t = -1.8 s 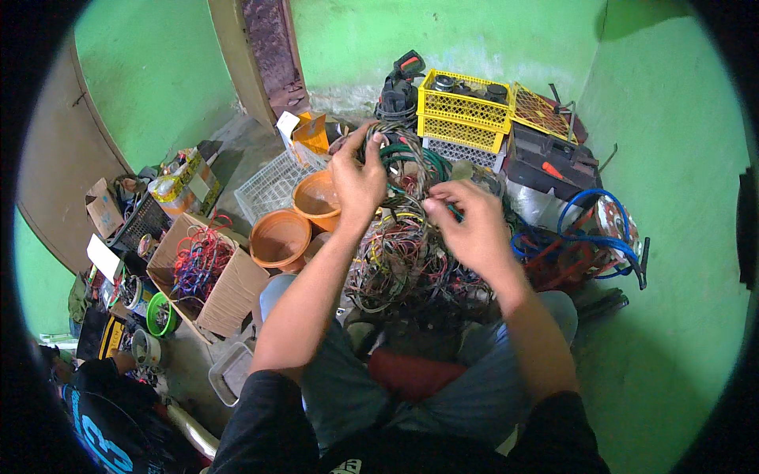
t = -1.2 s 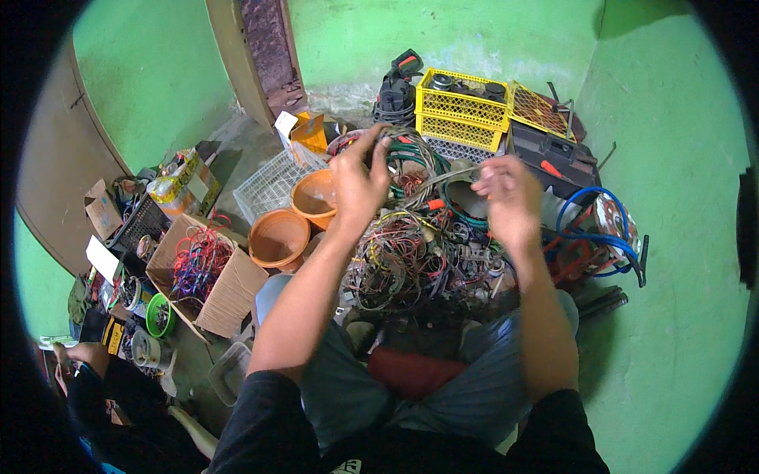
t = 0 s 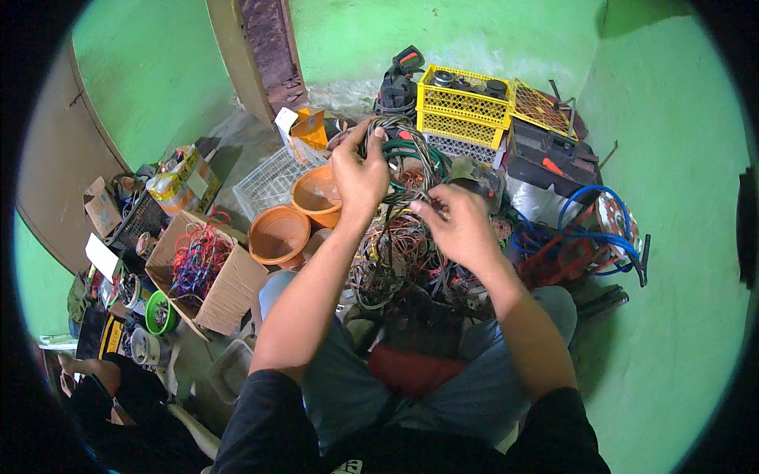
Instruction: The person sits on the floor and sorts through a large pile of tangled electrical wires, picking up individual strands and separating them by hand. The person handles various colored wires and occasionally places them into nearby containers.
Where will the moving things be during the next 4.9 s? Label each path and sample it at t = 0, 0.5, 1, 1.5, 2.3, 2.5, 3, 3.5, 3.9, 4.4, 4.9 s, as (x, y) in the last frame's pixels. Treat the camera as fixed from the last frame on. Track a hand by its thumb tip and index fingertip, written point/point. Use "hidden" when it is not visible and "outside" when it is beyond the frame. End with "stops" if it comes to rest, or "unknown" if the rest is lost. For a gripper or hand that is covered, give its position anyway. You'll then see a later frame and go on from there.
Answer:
bundle of gray-green twisted wires: (410, 142) (427, 146) (361, 124) (383, 137) (375, 132) (355, 134) (416, 141) (398, 142) (394, 142) (418, 146) (389, 143)
left hand: (376, 130)/(370, 119) (395, 137)/(391, 127) (310, 113)/(302, 109) (344, 118)/(338, 111) (328, 118)/(322, 114) (305, 120)/(301, 116) (383, 130)/(379, 119) (356, 128)/(353, 121) (358, 126)/(354, 117) (387, 137)/(387, 128) (347, 127)/(345, 120)
right hand: (419, 204)/(434, 199) (480, 178)/(471, 189) (644, 191)/(638, 190) (482, 182)/(484, 173) (582, 150)/(578, 147) (624, 179)/(621, 178) (427, 196)/(436, 191) (584, 157)/(573, 153) (558, 158)/(563, 150) (428, 202)/(429, 190) (583, 170)/(582, 171)

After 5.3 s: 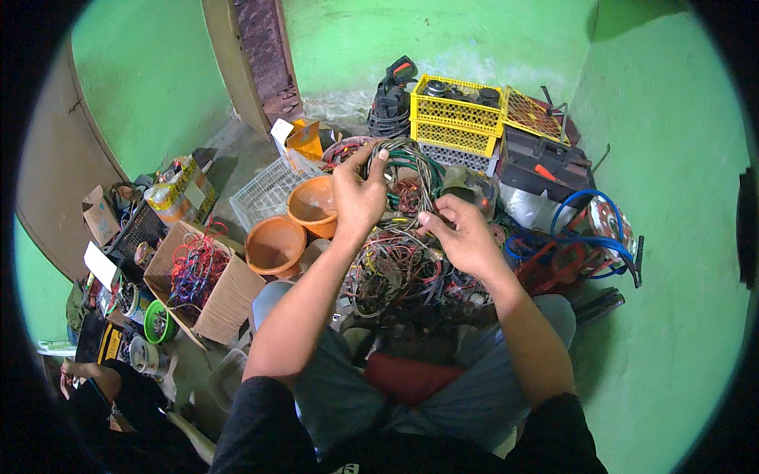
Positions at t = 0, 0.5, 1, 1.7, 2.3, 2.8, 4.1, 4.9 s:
bundle of gray-green twisted wires: (417, 164) (432, 188) (432, 219) (446, 217) (441, 206) (423, 200) (416, 174) (416, 173)
left hand: (383, 152)/(381, 142) (399, 174)/(405, 158) (426, 196)/(429, 179) (437, 204)/(438, 196) (426, 187)/(426, 184) (415, 178)/(417, 179) (386, 160)/(384, 155) (390, 157)/(388, 158)
right hand: (425, 215)/(428, 218) (488, 178)/(481, 183) (470, 191)/(469, 191) (473, 188)/(475, 180) (440, 209)/(437, 212) (428, 215)/(435, 203) (534, 180)/(527, 195) (401, 233)/(401, 215)

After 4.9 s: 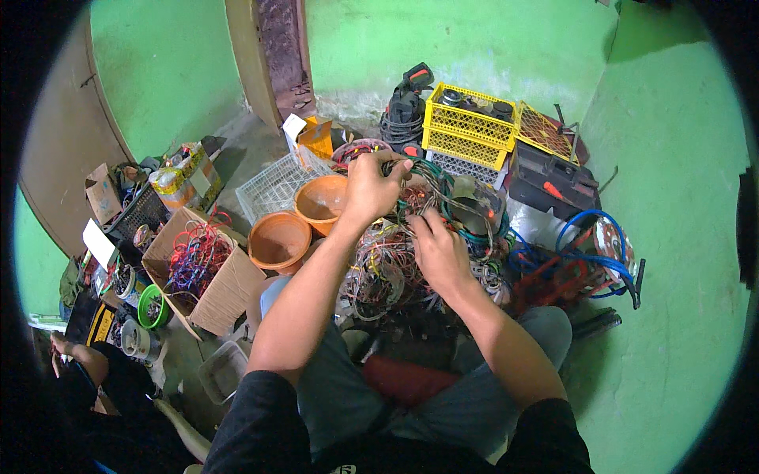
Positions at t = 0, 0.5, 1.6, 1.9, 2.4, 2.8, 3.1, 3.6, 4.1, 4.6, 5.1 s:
bundle of gray-green twisted wires: (432, 180) (385, 151) (432, 180) (406, 162) (353, 141) (386, 153) (432, 176) (405, 155) (372, 146) (407, 161) (430, 173)
left hand: (407, 162)/(405, 162) (354, 139)/(353, 144) (408, 159)/(406, 160) (373, 141)/(374, 149) (308, 127)/(311, 133) (349, 133)/(349, 138) (402, 154)/(401, 158) (362, 139)/(367, 149) (320, 132)/(327, 142) (361, 143)/(365, 151) (390, 155)/(395, 162)
right hand: (412, 239)/(413, 221) (619, 182)/(608, 210) (413, 230)/(419, 207) (478, 196)/(469, 193) (608, 188)/(601, 184) (507, 208)/(503, 201) (413, 232)/(424, 230) (470, 201)/(464, 208) (626, 196)/(618, 196) (436, 208)/(444, 201) (425, 214)/(415, 227)

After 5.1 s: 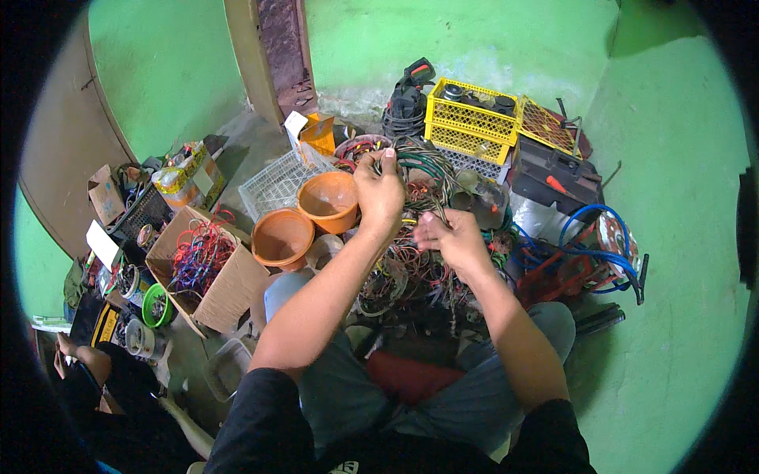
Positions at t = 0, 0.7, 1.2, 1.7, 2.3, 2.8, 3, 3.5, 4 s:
bundle of gray-green twisted wires: (432, 168) (362, 141) (387, 151) (377, 148) (409, 162) (408, 153) (379, 146) (378, 147) (421, 161)
left hand: (391, 151)/(396, 157) (298, 125)/(304, 131) (337, 131)/(344, 140) (327, 137)/(336, 144) (348, 138)/(354, 145) (351, 139)/(360, 147) (331, 135)/(340, 144) (321, 131)/(326, 140) (371, 139)/(375, 142)
right hand: (427, 209)/(417, 222) (643, 197)/(633, 186) (486, 188)/(488, 189) (533, 159)/(525, 168) (484, 187)/(488, 190) (488, 173)/(482, 192) (606, 170)/(591, 178) (638, 213)/(630, 207) (427, 207)/(434, 214)

